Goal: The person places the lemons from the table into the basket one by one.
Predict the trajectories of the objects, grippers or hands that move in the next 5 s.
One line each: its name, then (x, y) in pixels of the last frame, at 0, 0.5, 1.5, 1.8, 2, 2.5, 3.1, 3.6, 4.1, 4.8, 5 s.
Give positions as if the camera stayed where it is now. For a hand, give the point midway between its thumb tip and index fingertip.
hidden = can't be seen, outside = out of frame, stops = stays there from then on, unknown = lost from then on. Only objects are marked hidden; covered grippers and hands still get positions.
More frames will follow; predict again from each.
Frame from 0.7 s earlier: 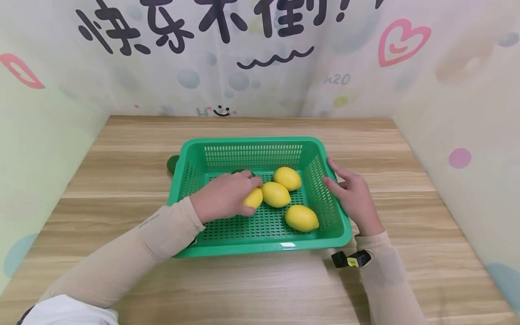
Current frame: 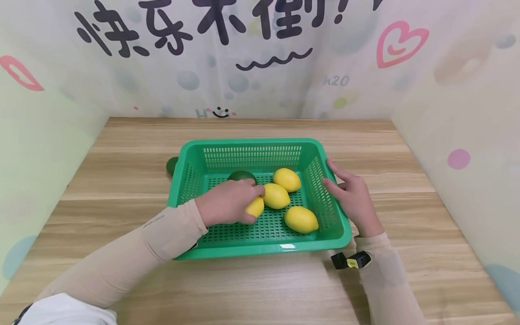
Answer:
yellow lemon: (253, 206) (253, 209) (253, 213) (252, 214) (253, 218) (242, 210) stops
left hand: (258, 208) (258, 212) (258, 216) (259, 214) (259, 214) (257, 210) (238, 190) (221, 181) (198, 170) (161, 164) (161, 165)

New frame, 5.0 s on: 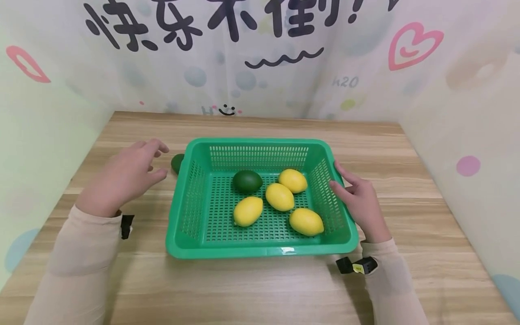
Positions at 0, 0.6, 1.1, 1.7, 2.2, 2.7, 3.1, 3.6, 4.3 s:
dark green lime: (178, 163) (178, 163) (178, 163) (178, 163) (178, 163) (179, 163) (178, 161) (176, 160) (166, 156)
left hand: (167, 162) (171, 164) (177, 166) (185, 165) (187, 163) (185, 161) (182, 160) (182, 160) (170, 157)

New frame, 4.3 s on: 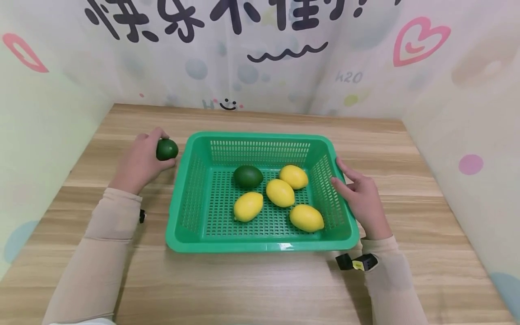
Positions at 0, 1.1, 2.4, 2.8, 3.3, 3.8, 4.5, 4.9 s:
dark green lime: (167, 150) (164, 137) (178, 136) (182, 137) (189, 139) (199, 142) (211, 146) (220, 150)
left hand: (171, 151) (170, 137) (186, 137) (191, 139) (199, 140) (206, 144) (217, 148) (226, 153)

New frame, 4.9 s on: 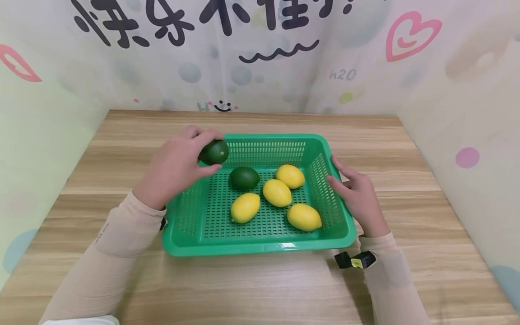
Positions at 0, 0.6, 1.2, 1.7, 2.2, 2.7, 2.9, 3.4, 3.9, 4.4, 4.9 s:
dark green lime: (214, 153) (218, 152) (227, 158) (236, 164) (241, 164) (249, 170) (249, 170) (255, 179) (262, 183) (264, 190) (267, 199)
left hand: (220, 155) (224, 155) (233, 160) (243, 169) (248, 169) (255, 175) (255, 176) (263, 183) (266, 186) (265, 193) (266, 206)

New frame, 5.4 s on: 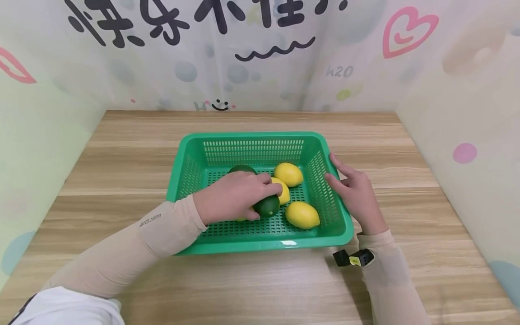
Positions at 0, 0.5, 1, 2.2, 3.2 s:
dark green lime: (266, 205) (266, 210) (266, 215) (267, 221) (268, 225)
left hand: (266, 210) (266, 214) (266, 219) (268, 225) (268, 227)

